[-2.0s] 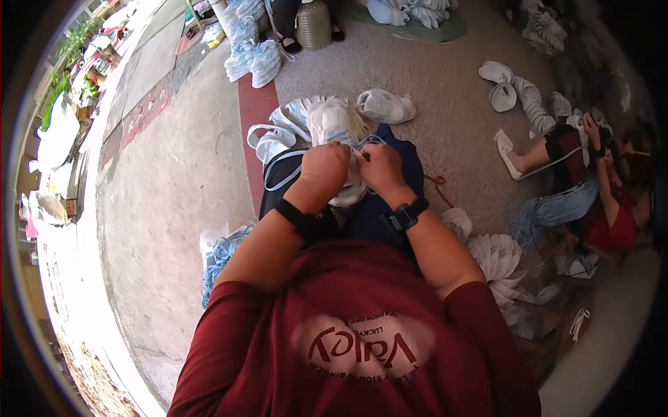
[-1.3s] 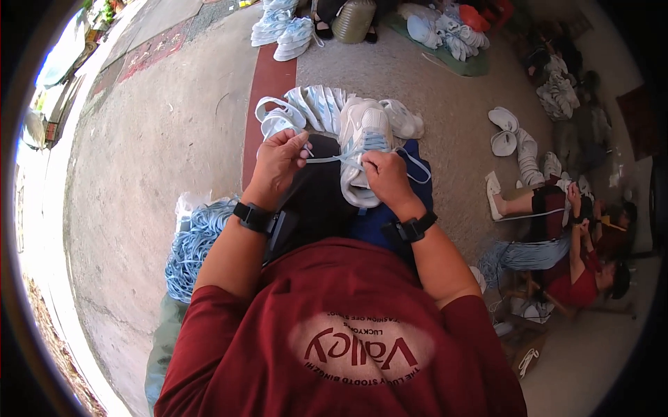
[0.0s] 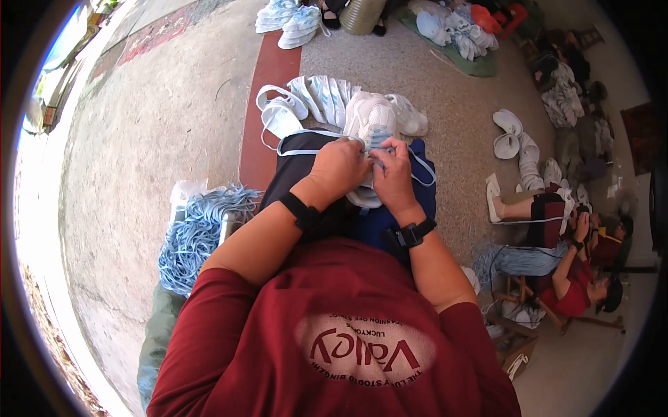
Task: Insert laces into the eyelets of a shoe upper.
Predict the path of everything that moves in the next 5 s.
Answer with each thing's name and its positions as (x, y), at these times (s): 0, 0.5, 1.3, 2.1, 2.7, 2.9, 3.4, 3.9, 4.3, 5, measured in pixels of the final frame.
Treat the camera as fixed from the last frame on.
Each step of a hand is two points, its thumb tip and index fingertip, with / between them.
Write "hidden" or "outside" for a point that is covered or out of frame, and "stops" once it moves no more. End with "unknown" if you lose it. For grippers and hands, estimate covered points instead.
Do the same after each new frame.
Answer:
left hand: (364, 156)/(355, 156) (359, 156)/(354, 155) (208, 163)/(206, 162) (356, 149)/(351, 150) (365, 145)/(357, 151) (363, 152)/(355, 153) (368, 135)/(365, 134) (363, 152)/(357, 156) (360, 161)/(350, 157) (308, 166)/(307, 163)
right hand: (375, 165)/(372, 153) (374, 159)/(375, 158) (511, 256)/(507, 263) (391, 163)/(393, 159) (391, 169)/(394, 160) (391, 170)/(394, 162) (392, 171)/(396, 169) (400, 174)/(406, 179) (445, 199)/(449, 209) (460, 210)/(463, 211)

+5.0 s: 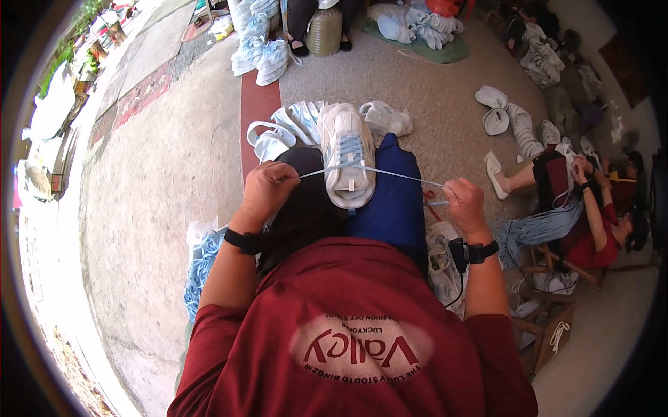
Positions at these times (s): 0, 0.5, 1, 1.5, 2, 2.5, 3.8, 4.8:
left hand: (292, 181)/(291, 179) (204, 228)/(204, 227) (233, 226)/(230, 233) (332, 171)/(327, 170) (327, 171)/(321, 170) (349, 180)/(344, 179) (319, 181)/(316, 184) (338, 164)/(335, 168)
right hand: (445, 188)/(448, 188) (496, 224)/(496, 227) (465, 240)/(466, 242) (371, 163)/(380, 168) (363, 164)/(371, 167) (361, 173)/(366, 172) (356, 176)/(359, 171) (370, 159)/(364, 151)

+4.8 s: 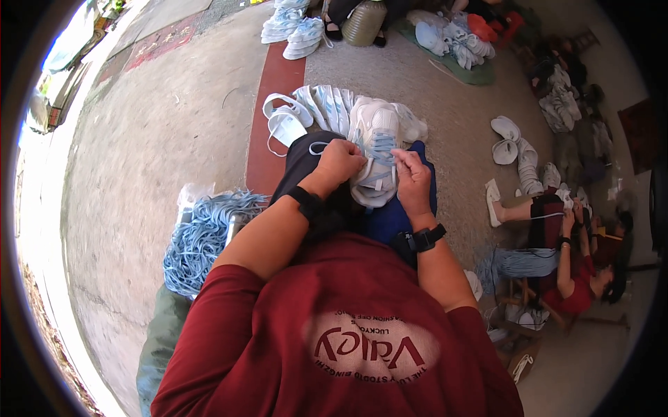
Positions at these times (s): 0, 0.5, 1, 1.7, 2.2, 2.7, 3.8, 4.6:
left hand: (363, 158)/(358, 161) (363, 169)/(358, 164) (352, 159)/(353, 157) (353, 160)/(349, 162) (354, 159)/(349, 162) (354, 160)/(349, 162) (354, 162)/(350, 162) (381, 169)/(383, 168)
right hand: (399, 162)/(395, 153) (377, 177)/(371, 168) (370, 173)/(370, 170) (401, 171)/(398, 165) (433, 161)/(434, 164) (384, 161)/(390, 169) (391, 157)/(397, 160) (388, 169)/(389, 170)

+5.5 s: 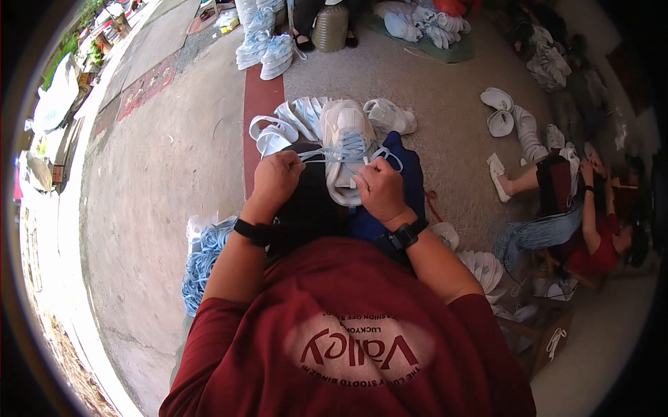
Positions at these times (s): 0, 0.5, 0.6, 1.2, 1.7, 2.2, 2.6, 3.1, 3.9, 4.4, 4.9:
left hand: (303, 164)/(299, 165) (310, 169)/(307, 158) (321, 166)/(316, 150) (330, 166)/(327, 167) (227, 190)/(226, 191) (223, 212)/(221, 211) (278, 191)/(279, 198) (354, 179)/(352, 184) (358, 169)/(351, 169) (362, 169)/(357, 171) (306, 183)/(303, 184)
right hand: (357, 175)/(366, 174) (360, 175)/(358, 171) (359, 175)/(359, 169) (365, 172)/(366, 170) (465, 188)/(466, 191) (482, 183)/(483, 187) (396, 183)/(403, 186) (368, 160)/(375, 164) (364, 166)/(365, 166) (369, 165)/(370, 168) (369, 169)/(373, 169)

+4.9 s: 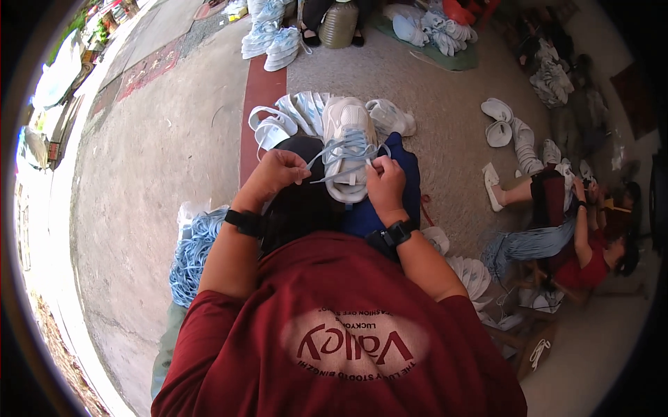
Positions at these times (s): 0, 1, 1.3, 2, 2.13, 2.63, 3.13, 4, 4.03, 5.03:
white and blue shoe upper: (348, 149) (354, 150) (350, 145) (353, 148) (355, 148) (389, 146) (427, 139) (416, 77) (423, 75) (481, 60)
light blue shoelace: (350, 148) (357, 146) (356, 143) (358, 149) (359, 150) (406, 120) (450, 124) hidden hidden (466, 81)
white and blue shoe upper: hidden hidden hidden hidden hidden (341, 143) (347, 142) (233, 147) (239, 145) (210, 196)
left hand: (305, 176)/(301, 177) (338, 160)/(336, 156) (343, 161)/(338, 161) (336, 164)/(334, 142) (339, 164)/(338, 143) (290, 136)/(290, 127) (361, 200)/(358, 189) (160, 150)/(191, 139) (162, 149)/(192, 134) (187, 143)/(223, 155)
right hand: (368, 166)/(373, 167) (349, 172)/(344, 164) (348, 166)/(345, 163) (354, 203)/(349, 198) (352, 197)/(347, 192) (380, 171)/(384, 163) (417, 155)/(423, 149) (467, 108)/(460, 88) (483, 111)/(473, 87) (526, 75)/(517, 61)

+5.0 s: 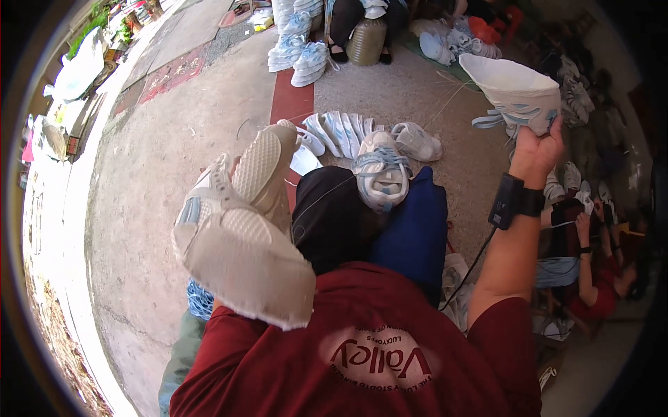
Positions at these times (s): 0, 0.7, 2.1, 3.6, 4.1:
white and blue shoe upper: (517, 96) (400, 145) hidden hidden hidden
light blue shoelace: (501, 118) (410, 131) hidden hidden hidden
white and blue shoe upper: (242, 229) (230, 125) (387, 172) (381, 179) (391, 177)
left hand: (219, 171)/(257, 187) (213, 172)/(222, 183) (378, 234)/(378, 223) (342, 167)/(350, 163) (238, 246)/(239, 241)
right hand: (560, 116)/(552, 99) (406, 191)/(410, 184) (382, 196)/(408, 169) (388, 213)/(401, 177) (453, 218)/(452, 201)

